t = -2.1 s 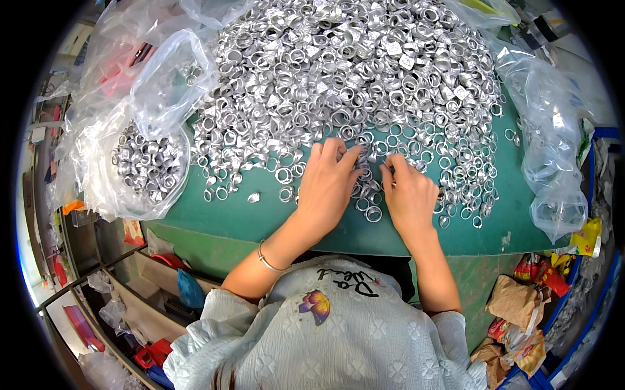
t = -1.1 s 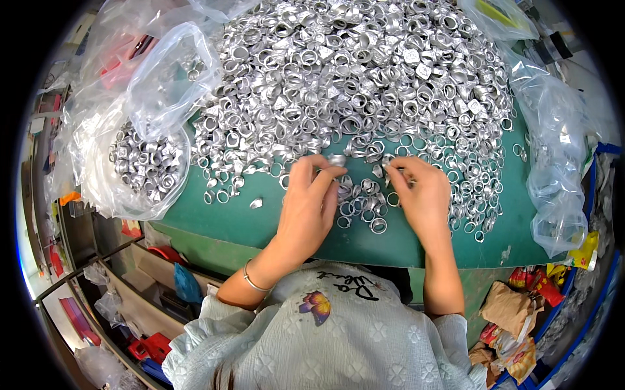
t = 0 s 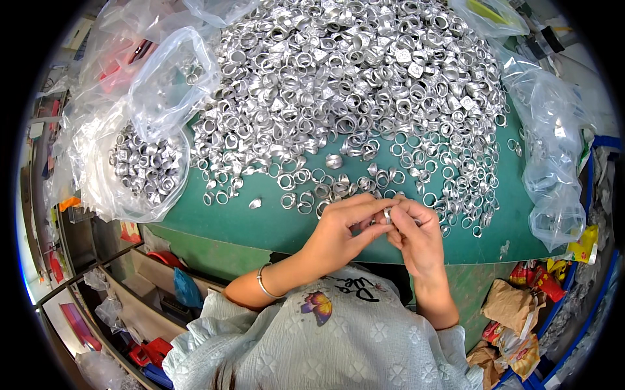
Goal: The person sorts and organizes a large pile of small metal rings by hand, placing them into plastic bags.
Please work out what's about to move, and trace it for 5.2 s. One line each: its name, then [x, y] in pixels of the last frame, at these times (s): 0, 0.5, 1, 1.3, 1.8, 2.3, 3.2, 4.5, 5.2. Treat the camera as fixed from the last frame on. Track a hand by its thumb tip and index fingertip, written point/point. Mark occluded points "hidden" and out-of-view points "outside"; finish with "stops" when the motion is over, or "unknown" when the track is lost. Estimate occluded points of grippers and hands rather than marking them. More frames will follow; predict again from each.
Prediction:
small bunch of silver rings: hidden [403, 228] [400, 233] [417, 231] hidden hidden hidden hidden hidden
silver signet ring: [388, 215] [379, 208] [375, 210] [368, 203] [342, 217] [339, 218] hidden hidden hidden
silver metal ring: hidden hidden hidden hidden [369, 155] [380, 213] hidden hidden hidden
silver metal ring: hidden hidden hidden hidden hidden hidden hidden [390, 202] [406, 184]
left hand: [386, 229]/[396, 200] [379, 224]/[388, 198] [376, 227]/[385, 197] [366, 218]/[384, 197] [327, 195]/[366, 186] [363, 230]/[368, 197] [338, 175]/[343, 157] [373, 217]/[378, 195] [402, 200]/[411, 172]
right hand: [395, 207]/[383, 211] [423, 198]/[385, 207] [424, 202]/[385, 203] [432, 200]/[405, 208] [374, 166]/[378, 158] [388, 220]/[383, 220] [384, 178]/[392, 168] [396, 211]/[399, 210] [409, 200]/[409, 194]

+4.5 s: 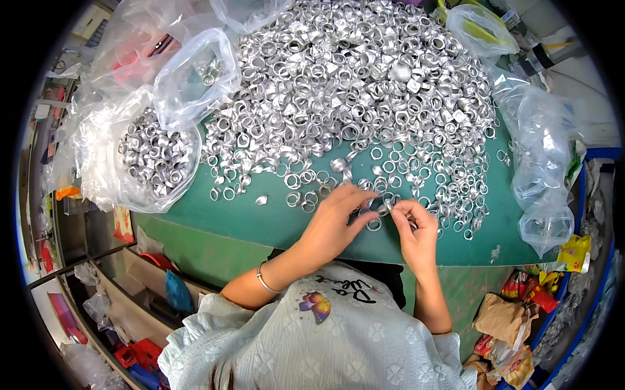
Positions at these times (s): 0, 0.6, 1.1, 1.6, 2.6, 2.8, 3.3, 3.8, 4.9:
silver metal ring: [388, 204] [404, 182] [442, 24] outside outside outside hidden hidden hidden
left hand: [372, 216]/[377, 195] [400, 195]/[409, 171] [400, 157]/[404, 146] [398, 176]/[402, 165] [394, 176]/[397, 166] [394, 177]/[398, 166] [397, 177]/[400, 167] [397, 179]/[399, 166] [397, 183]/[399, 168]
right hand: [393, 212]/[396, 211] [406, 197]/[406, 192] [444, 33]/[438, 32] outside outside outside outside outside outside

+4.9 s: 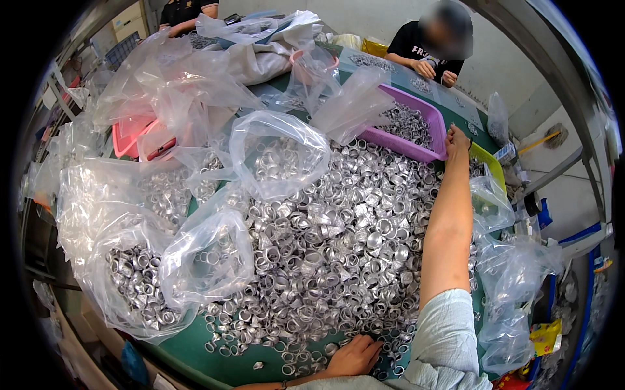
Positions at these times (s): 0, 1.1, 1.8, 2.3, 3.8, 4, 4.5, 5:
silver signet ring: hidden hidden [400, 367] [395, 374] [419, 373] [419, 375] [420, 382] [416, 384]
left hand: [378, 354]/[381, 342] [374, 338]/[381, 332] [393, 375]/[395, 364] [392, 369]/[400, 363] [417, 369]/[420, 371] [415, 369]/[417, 369] [418, 388]/[423, 382] [412, 389]/[417, 388]
right hand: [451, 122]/[452, 128] [395, 365]/[396, 359] [405, 368]/[410, 367] [401, 373]/[404, 371] [412, 379]/[424, 365] [411, 381]/[423, 369] [411, 384]/[428, 373] [405, 389]/[418, 378]

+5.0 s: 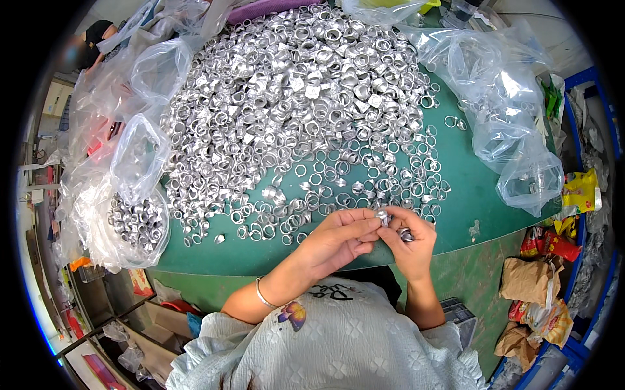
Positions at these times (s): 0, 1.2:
small bunch of silver rings: [405, 235] [393, 230]
right hand: [376, 229]/[385, 209] [410, 205]/[386, 200]

